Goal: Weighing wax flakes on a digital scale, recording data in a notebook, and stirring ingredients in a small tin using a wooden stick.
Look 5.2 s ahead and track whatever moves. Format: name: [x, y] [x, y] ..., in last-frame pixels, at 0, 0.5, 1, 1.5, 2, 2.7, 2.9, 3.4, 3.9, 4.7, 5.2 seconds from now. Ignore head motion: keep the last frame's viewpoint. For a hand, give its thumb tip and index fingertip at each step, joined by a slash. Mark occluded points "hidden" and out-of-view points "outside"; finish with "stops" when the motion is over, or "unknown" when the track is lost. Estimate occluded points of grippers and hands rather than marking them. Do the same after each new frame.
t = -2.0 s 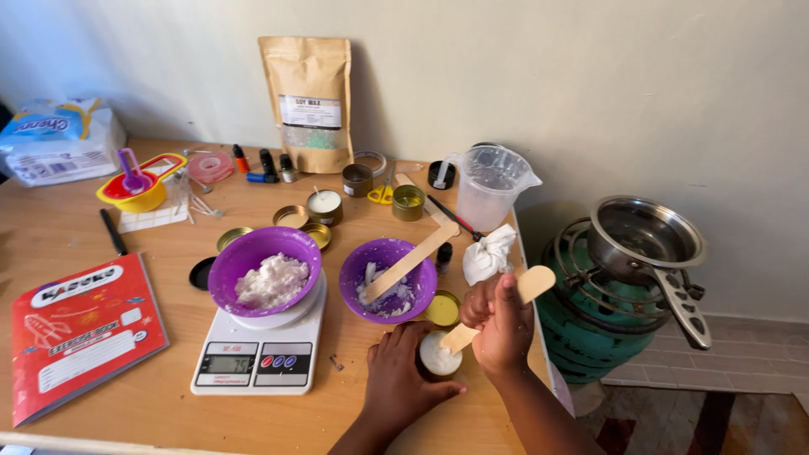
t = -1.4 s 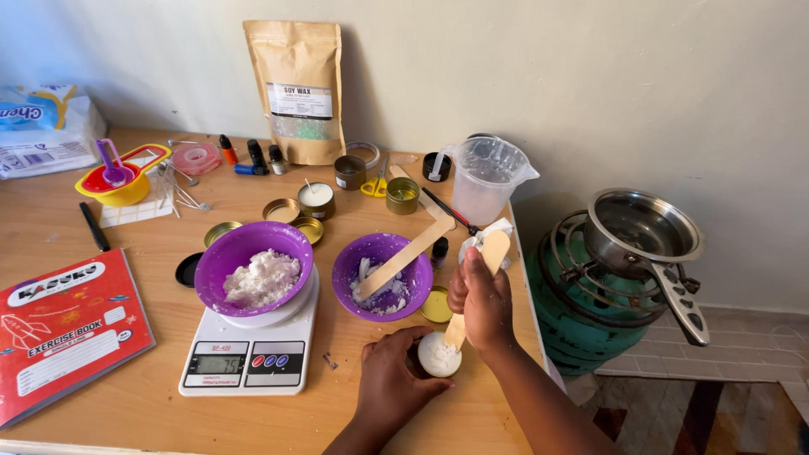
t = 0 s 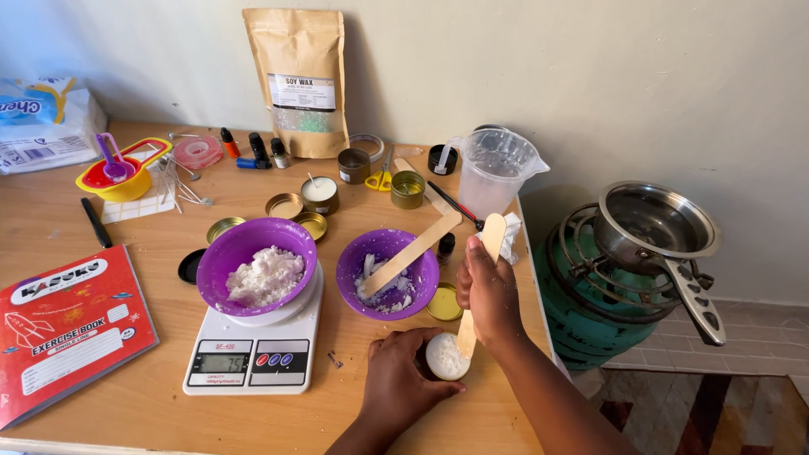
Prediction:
small round metal tin of white wax: [445, 358] [446, 360] [448, 366] [449, 362] [451, 363] [447, 364] [448, 364] [447, 363] [446, 368] [412, 323] [385, 267]
flat wooden stirring stick: [480, 287] [511, 302] [474, 302] [459, 283] [494, 292] [477, 292] [459, 294] [482, 292] [507, 338] [496, 286] [453, 276]
left hand: [464, 394]/[441, 331] [464, 394]/[440, 335] [457, 395]/[448, 335] [461, 396]/[447, 338] [465, 397]/[447, 337] [456, 397]/[446, 336] [457, 395]/[444, 338] [461, 398]/[443, 334] [463, 394]/[437, 349] [421, 342]/[406, 289] [361, 278]/[392, 253]
right hand: [474, 241]/[483, 277] [525, 255]/[517, 291] [462, 271]/[471, 307] [439, 238]/[453, 265] [494, 245]/[494, 279] [465, 250]/[476, 294] [437, 253]/[452, 289] [476, 244]/[487, 275] [511, 307]/[503, 342] [510, 264]/[470, 276] [451, 264]/[433, 260]

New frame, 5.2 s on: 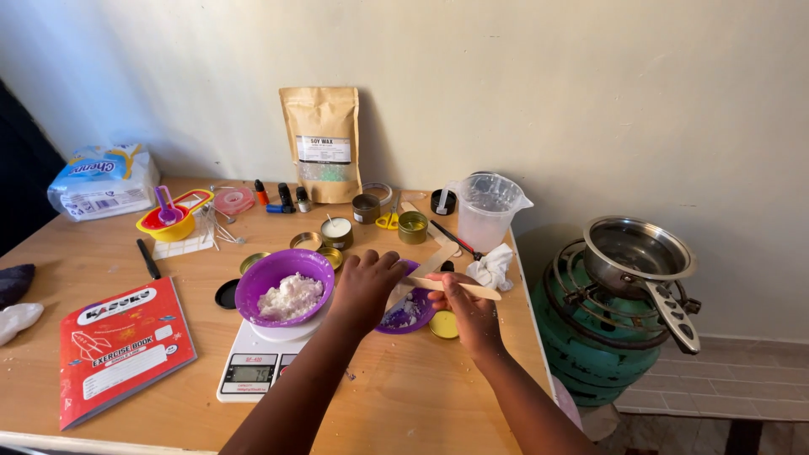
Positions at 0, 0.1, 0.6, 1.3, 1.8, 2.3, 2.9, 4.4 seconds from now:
small round metal tin of white wax: [393, 284] [391, 283] [390, 275] [397, 282] [400, 284] [395, 277] [427, 368] [438, 364]
flat wooden stirring stick: [450, 287] [457, 289] [457, 294] [454, 306] [457, 303] [457, 304] [498, 299] [480, 330]
left hand: [373, 294]/[399, 272] [371, 294]/[398, 272] [377, 290]/[397, 258] [375, 295]/[406, 266] [378, 293]/[409, 268] [375, 291]/[399, 258] [438, 393]/[424, 350] [457, 389]/[435, 343]
right hand: [448, 276]/[433, 275] [454, 278]/[438, 280] [452, 294]/[440, 295] [453, 298]/[442, 303] [455, 295]/[442, 298] [457, 289]/[446, 298] [538, 273]/[496, 283] [467, 299]/[471, 338]

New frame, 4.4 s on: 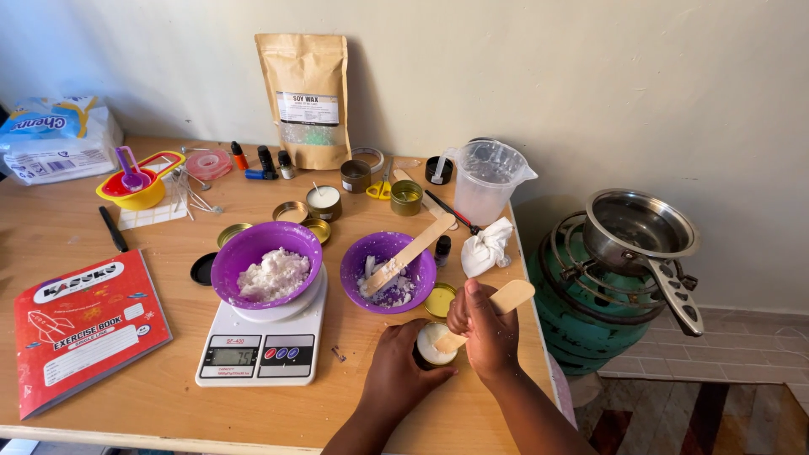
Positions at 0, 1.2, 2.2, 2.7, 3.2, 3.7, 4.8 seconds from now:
flat wooden stirring stick: [484, 317] [499, 297] [461, 276] [491, 287] [479, 291] [456, 275] [475, 283]
right hand: [472, 283]/[474, 325] [492, 263]/[491, 301] [444, 241]/[462, 272] [482, 253]/[486, 291] [474, 248]/[480, 285] [440, 240]/[453, 274] [462, 244]/[477, 280]

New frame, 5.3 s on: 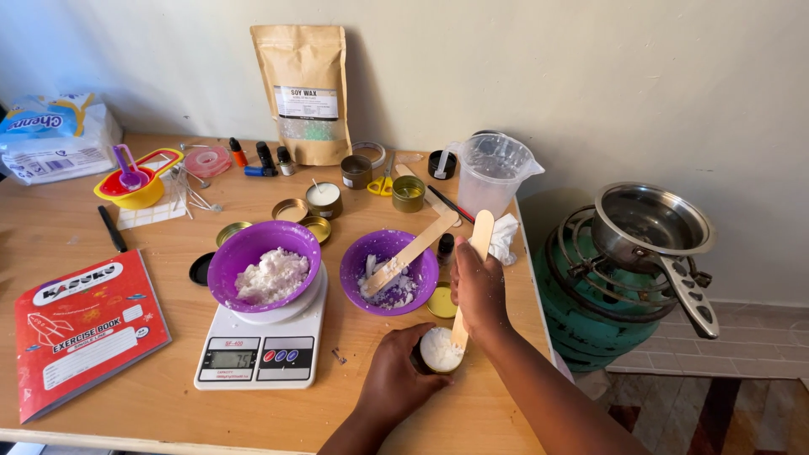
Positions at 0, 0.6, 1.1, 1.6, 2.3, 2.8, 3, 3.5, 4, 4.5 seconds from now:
flat wooden stirring stick: [471, 282] [495, 294] [477, 301] [474, 283] [489, 289] [490, 303] [484, 302] [475, 282] [496, 294] [484, 319]
left hand: [451, 382]/[435, 326] [452, 384]/[440, 327] [449, 388]/[435, 323] [454, 382]/[435, 327] [455, 384]/[439, 327] [458, 395]/[436, 327] [447, 386]/[438, 327] [454, 387]/[437, 330] [457, 389]/[436, 333] [457, 391]/[441, 343]
right hand: [458, 242]/[469, 272] [498, 257]/[497, 288] [460, 272]/[469, 308] [460, 245]/[474, 280] [488, 250]/[491, 282] [482, 272]/[487, 310] [472, 270]/[480, 308] [462, 246]/[474, 275] [493, 261]/[494, 296] [470, 301]/[469, 335]

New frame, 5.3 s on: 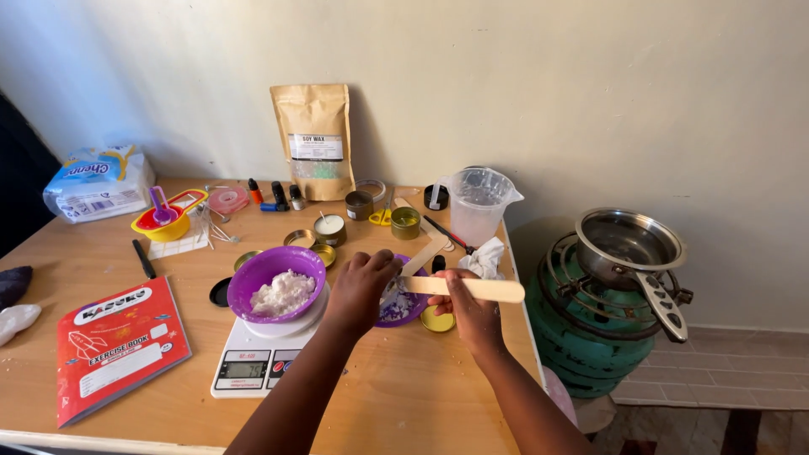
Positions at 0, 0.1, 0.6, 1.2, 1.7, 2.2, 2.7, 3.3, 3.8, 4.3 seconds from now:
small round metal tin of white wax: [389, 282] [388, 280] [391, 276] [393, 278] [392, 279] [393, 279] [397, 279] [394, 280] [376, 265] [378, 306]
flat wooden stirring stick: [463, 288] [459, 290] [453, 304] [454, 307] [452, 303] [456, 309] [450, 307] [453, 313] [461, 306] [475, 292]
left hand: [367, 293]/[397, 268] [368, 293]/[396, 265] [369, 292]/[393, 259] [372, 295]/[395, 261] [374, 295]/[391, 260] [374, 295]/[395, 261] [377, 294]/[399, 262] [378, 293]/[400, 265] [365, 280]/[377, 246] [402, 326]/[377, 293]
right hand: [450, 275]/[439, 274] [446, 279]/[436, 278] [430, 297]/[426, 299] [431, 300]/[428, 301] [431, 295]/[424, 294] [431, 303]/[431, 306] [432, 297]/[430, 303] [426, 301]/[432, 310] [439, 294]/[431, 294] [478, 270]/[458, 283]

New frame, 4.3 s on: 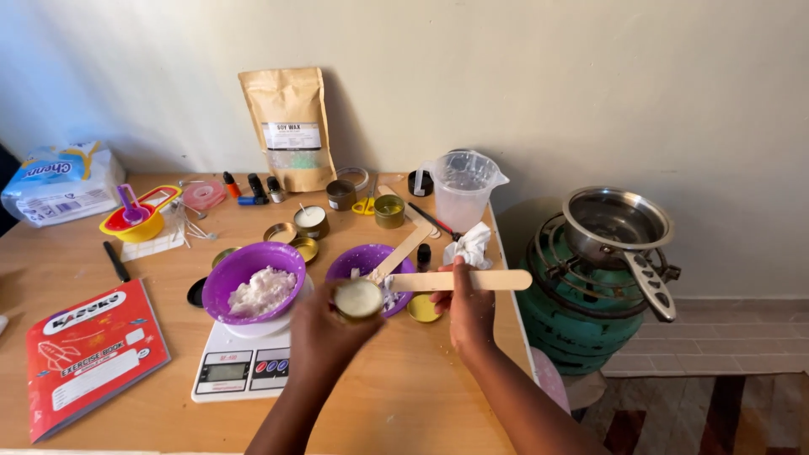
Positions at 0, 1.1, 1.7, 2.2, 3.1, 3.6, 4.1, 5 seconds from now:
small round metal tin of white wax: [358, 301] [416, 357] [421, 361] [421, 360] [422, 360] [421, 359] [416, 354] [422, 360]
flat wooden stirring stick: [459, 281] [469, 297] [434, 294] [451, 294] [439, 297] [459, 295] [430, 384] [439, 294]
left hand: [383, 321]/[356, 288] [424, 381]/[415, 329] [435, 386]/[424, 335] [436, 387]/[425, 335] [435, 388]/[418, 339] [436, 387]/[420, 339] [428, 378]/[417, 338] [434, 389]/[423, 338]
right hand: [460, 258]/[441, 272] [480, 252]/[467, 285] [423, 258]/[435, 292] [453, 253]/[456, 287] [426, 263]/[438, 299] [458, 257]/[460, 290] [432, 324]/[436, 349] [425, 266]/[438, 301]

